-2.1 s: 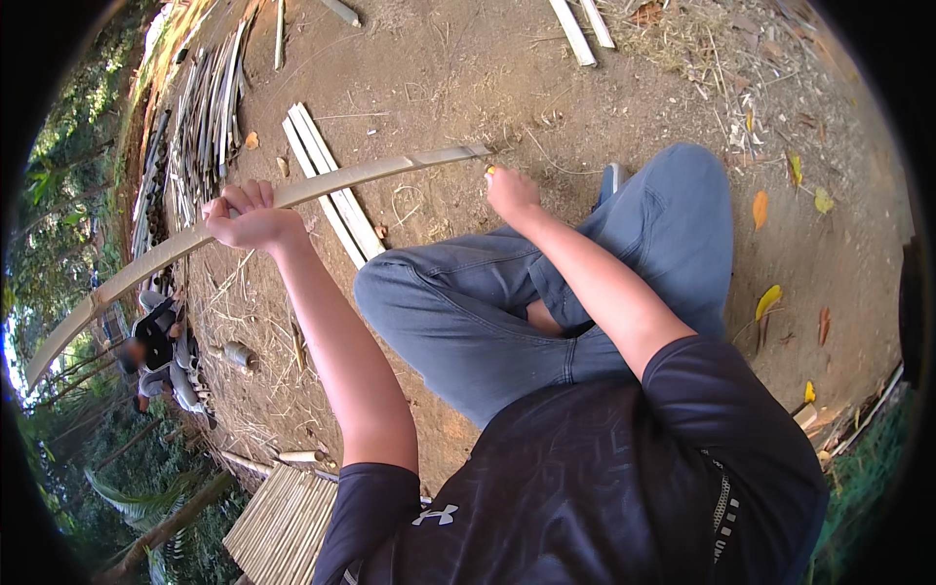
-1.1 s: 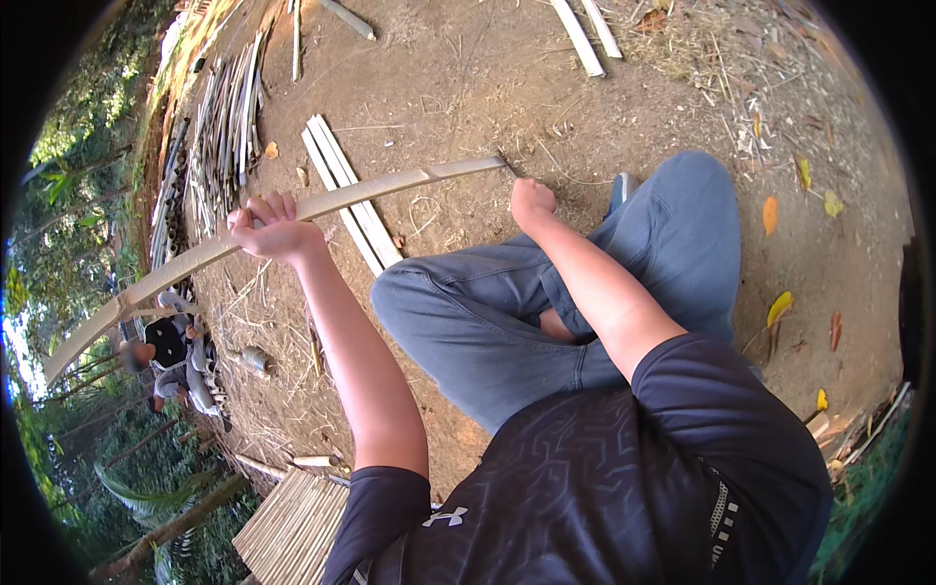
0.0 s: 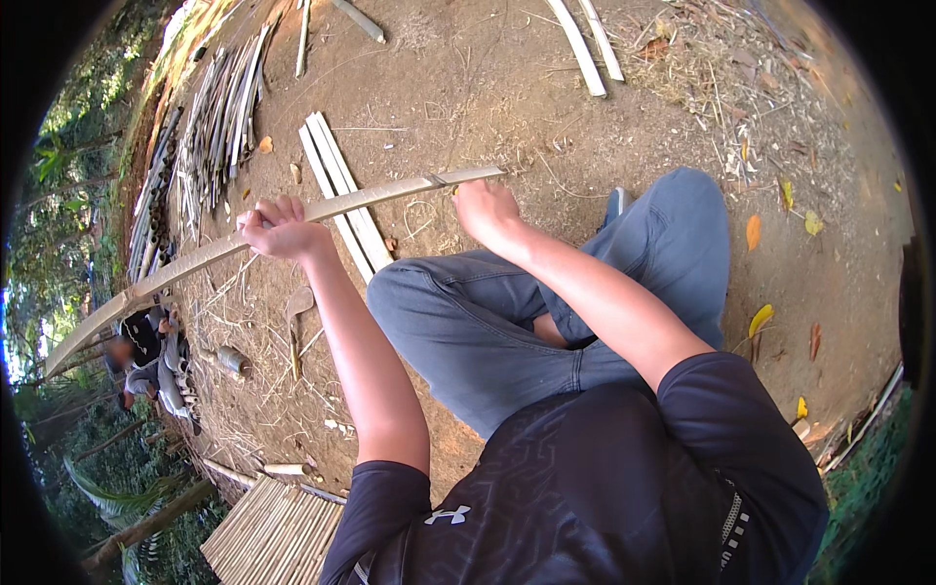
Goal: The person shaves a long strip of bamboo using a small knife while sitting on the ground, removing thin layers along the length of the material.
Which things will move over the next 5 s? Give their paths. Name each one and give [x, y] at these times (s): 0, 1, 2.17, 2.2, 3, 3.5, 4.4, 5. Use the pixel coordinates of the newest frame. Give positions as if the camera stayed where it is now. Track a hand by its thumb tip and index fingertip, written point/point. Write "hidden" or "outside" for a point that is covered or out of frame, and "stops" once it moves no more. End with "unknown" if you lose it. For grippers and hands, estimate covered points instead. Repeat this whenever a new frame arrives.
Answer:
small knife with yellow handle: [452, 187] [486, 169] [487, 180] [478, 183] [461, 188] [478, 183] [484, 179] [498, 180]
right hand: [470, 192]/[476, 193] [488, 188]/[493, 196] [489, 191]/[506, 206] [483, 194]/[500, 208] [475, 202]/[482, 207] [479, 194]/[488, 194] [493, 204]/[495, 199] [497, 190]/[506, 196]

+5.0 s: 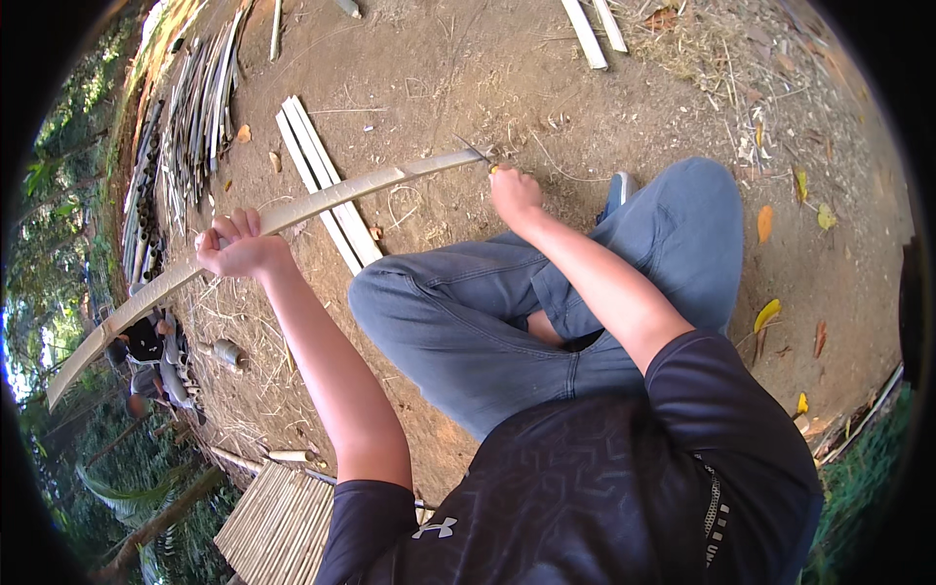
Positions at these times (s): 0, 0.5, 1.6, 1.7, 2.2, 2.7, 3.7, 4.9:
long bamboo strip: [259, 227] [255, 222] [249, 241] [250, 238] [251, 231] [246, 234] [255, 249] [245, 235]
small knife with yellow handle: [490, 164] [516, 170] [457, 174] [449, 179] [491, 172] [503, 166] [439, 174] [457, 158]
right hand: [489, 175]/[499, 181] [514, 188]/[515, 190] [457, 187]/[471, 193] [456, 188]/[470, 194] [491, 182]/[495, 190] [506, 178]/[515, 182] [449, 179]/[463, 184] [456, 174]/[469, 181]

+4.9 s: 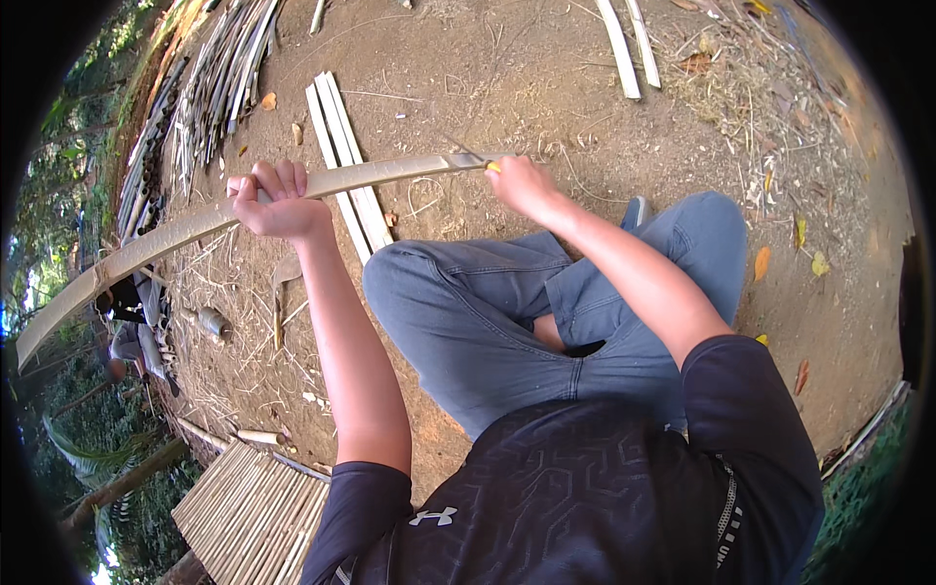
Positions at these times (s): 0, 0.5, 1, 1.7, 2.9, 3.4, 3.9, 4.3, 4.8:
long bamboo strip: [279, 195] [285, 191] [284, 192] [285, 176] [281, 238] [277, 231] [279, 215] [274, 210] [278, 232]
small knife with yellow handle: [487, 164] [507, 167] [507, 171] [525, 168] [594, 150] [555, 147] [604, 140] [515, 180] [491, 192]
left hand: [245, 188]/[256, 203] [245, 182]/[254, 198] [246, 174]/[256, 189] [247, 162]/[256, 179] [267, 212]/[271, 230] [258, 208]/[271, 227] [261, 189]/[269, 207] [262, 185]/[273, 205] [253, 219]/[269, 236]
right hand: [484, 179]/[494, 187] [504, 180]/[512, 184] [519, 178]/[527, 188] [528, 177]/[536, 180] [593, 154]/[606, 161] [559, 145]/[574, 145] [604, 139]/[621, 156] [517, 195]/[535, 177] [494, 198]/[502, 214]

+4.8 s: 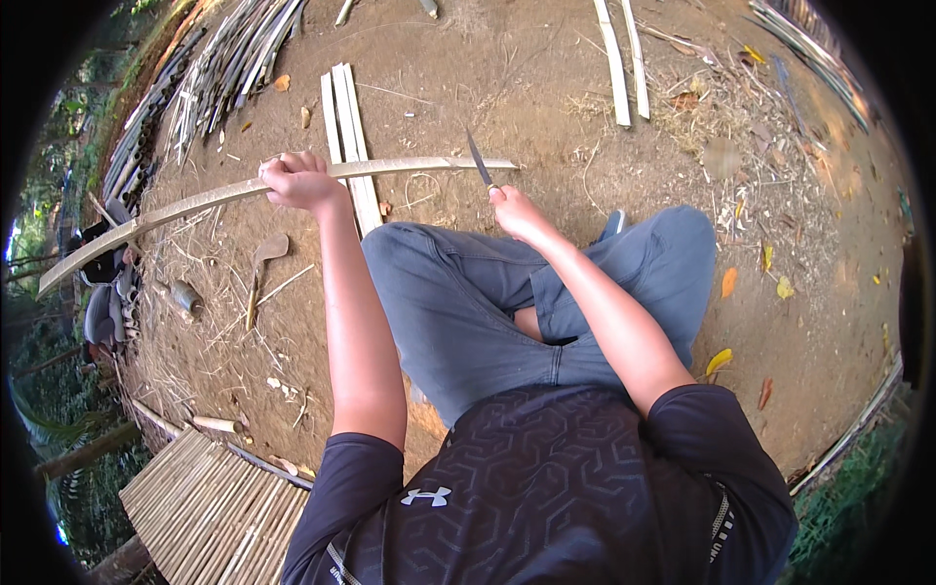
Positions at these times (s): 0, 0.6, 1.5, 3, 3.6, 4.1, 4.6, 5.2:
long bamboo strip: [295, 178] [303, 164] [304, 175] [304, 168] [313, 151] stops
small knife with yellow handle: [490, 184] [473, 176] [465, 180] [486, 172] [488, 175] [509, 176] [521, 181] [514, 168]
left hand: [275, 161]/[286, 180] [282, 147]/[287, 166] [268, 166]/[281, 183] [270, 162]/[283, 177] [270, 143]/[284, 160] [271, 137]/[286, 155] [271, 135]/[283, 151] [277, 130]/[285, 149]
right hand: [492, 190]/[497, 207] [473, 187]/[487, 185] [469, 194]/[476, 194] [494, 188]/[498, 186] [496, 193]/[497, 191] [506, 195]/[507, 193] [521, 193]/[523, 192] [516, 182]/[519, 186]

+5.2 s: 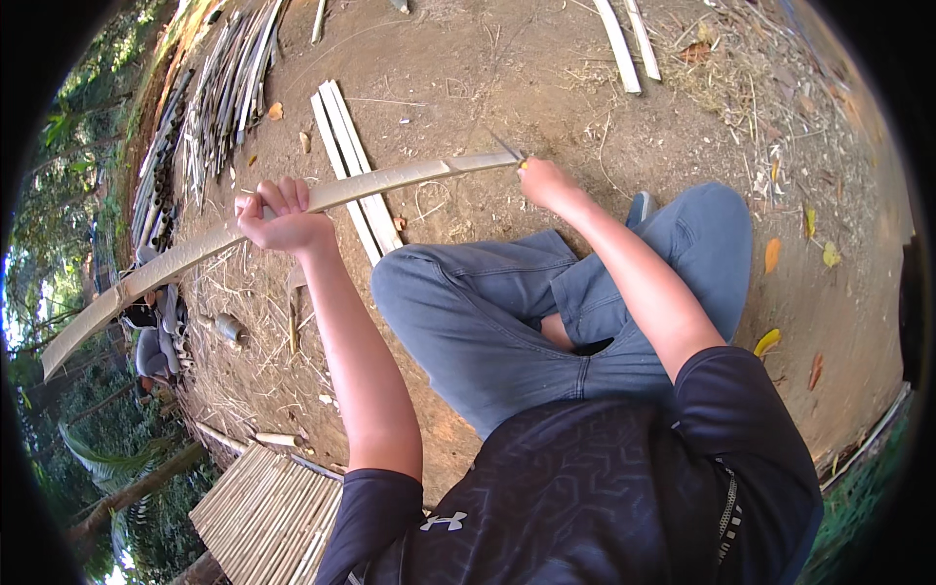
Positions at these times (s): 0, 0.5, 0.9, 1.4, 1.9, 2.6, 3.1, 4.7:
long bamboo strip: [290, 205] [282, 203] [285, 199] [289, 214] [281, 187] [292, 186] [296, 202] [293, 112]
small knife with yellow handle: [521, 161] [479, 171] [459, 171] [473, 173] [495, 160] [524, 167] [557, 173] [633, 163]
left hand: [248, 201]/[262, 217] [257, 188]/[268, 205] [249, 193]/[259, 209] [254, 205]/[265, 219] [251, 174]/[261, 191] [252, 174]/[261, 192] [260, 187]/[271, 203] [332, 78]/[338, 85]
right hand: [525, 177]/[531, 179] [491, 183]/[502, 177] [471, 180]/[480, 176] [496, 180]/[497, 175] [504, 183]/[509, 181] [539, 190]/[539, 187] [555, 186]/[561, 190] [624, 168]/[626, 176]

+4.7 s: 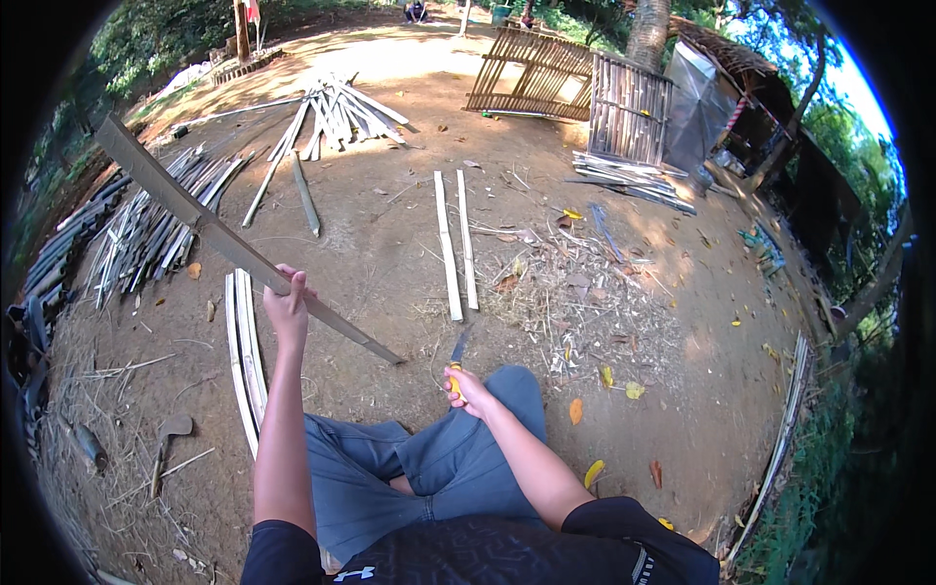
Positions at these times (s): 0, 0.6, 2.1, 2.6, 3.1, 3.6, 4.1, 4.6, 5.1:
long bamboo strip: [272, 276] [274, 319] [272, 338] [260, 347] [279, 331] [278, 321] [272, 327] [267, 330] [260, 330]
small knife with yellow handle: [455, 366] [418, 376] [363, 367] [362, 370] [387, 371] [376, 366] [363, 363] [387, 370] [385, 375]
left hand: [304, 268]/[299, 274] [287, 299]/[286, 312] [279, 317]/[277, 327] [265, 325]/[261, 335] [287, 313]/[286, 325] [282, 301]/[279, 310] [277, 304]/[274, 311] [269, 311]/[267, 322] [260, 307]/[254, 316]
right hand: [449, 369]/[450, 375] [415, 376]/[418, 386] [369, 376]/[375, 383] [373, 379]/[378, 382] [383, 377]/[388, 385] [373, 375]/[375, 382] [374, 370]/[377, 378] [384, 376]/[386, 377] [391, 384]/[391, 384]

